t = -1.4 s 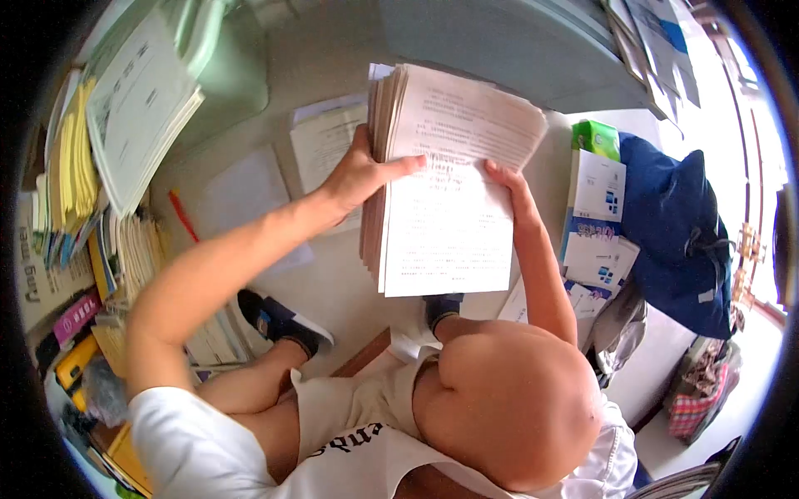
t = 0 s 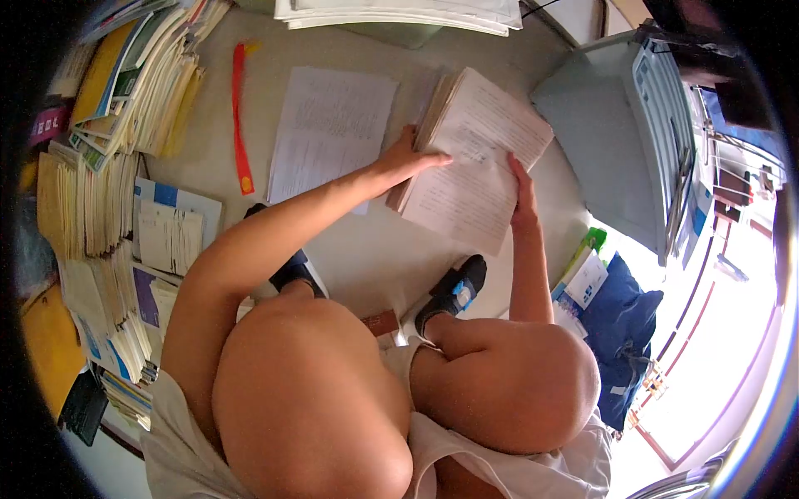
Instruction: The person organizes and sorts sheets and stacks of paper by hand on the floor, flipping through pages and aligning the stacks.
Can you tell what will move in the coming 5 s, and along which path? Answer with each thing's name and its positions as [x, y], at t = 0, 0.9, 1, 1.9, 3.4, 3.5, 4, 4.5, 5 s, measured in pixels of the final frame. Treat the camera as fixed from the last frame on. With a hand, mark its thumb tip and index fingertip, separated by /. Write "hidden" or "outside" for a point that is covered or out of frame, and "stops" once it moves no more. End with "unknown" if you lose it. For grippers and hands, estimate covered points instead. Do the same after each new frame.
thick stack of printed papers: [472, 162] [344, 159] [339, 153] [328, 146] [298, 151] [302, 151] [312, 152] [312, 192] hidden
thin set of white printed sheets: [331, 131] [331, 131] [331, 131] hidden hidden hidden [307, 102] [296, 99] hidden
left hand: [452, 161]/[423, 135] [314, 158]/[299, 140] [306, 151]/[295, 139] [302, 133]/[271, 139] [261, 156]/[279, 158] [266, 156]/[279, 156] [275, 185]/[270, 164] [273, 205]/[267, 165] unknown
right hand: [512, 157]/[495, 155] [388, 141]/[385, 134] [378, 137]/[381, 133] [354, 143]/[375, 136] [369, 123]/[352, 139] [363, 123]/[343, 138] [340, 175]/[344, 127] [383, 154]/[364, 127] unknown

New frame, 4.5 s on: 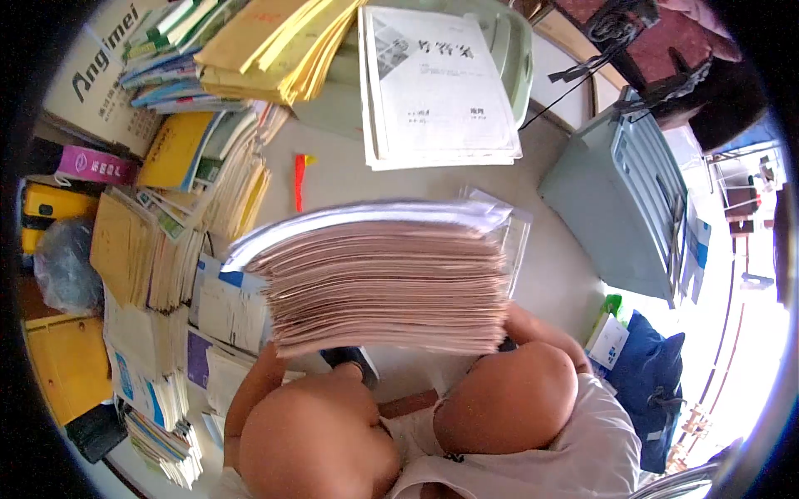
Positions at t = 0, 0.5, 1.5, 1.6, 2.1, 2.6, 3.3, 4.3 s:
thick stack of printed papers: [385, 287] [483, 52] [456, 75] [457, 76] [441, 163] [400, 242] [375, 251] [510, 268]
stack of white booklets with a title cover: [438, 87] [438, 87] [438, 87] [438, 87] [413, 139] [393, 181] [368, 198] hidden
left hand: [353, 296]/[346, 265] [445, 15]/[427, 34] [414, 53]/[407, 72] [415, 54]/[408, 71] [394, 187]/[388, 177] [350, 264]/[353, 239] [327, 259]/[325, 245] [497, 265]/[473, 238]
right hand: [436, 260]/[420, 240] [536, 14]/[508, 31] [491, 34]/[475, 57] [492, 36]/[473, 59] [491, 152]/[501, 131] [429, 266]/[442, 212] [411, 261]/[422, 216] [540, 265]/[526, 262]

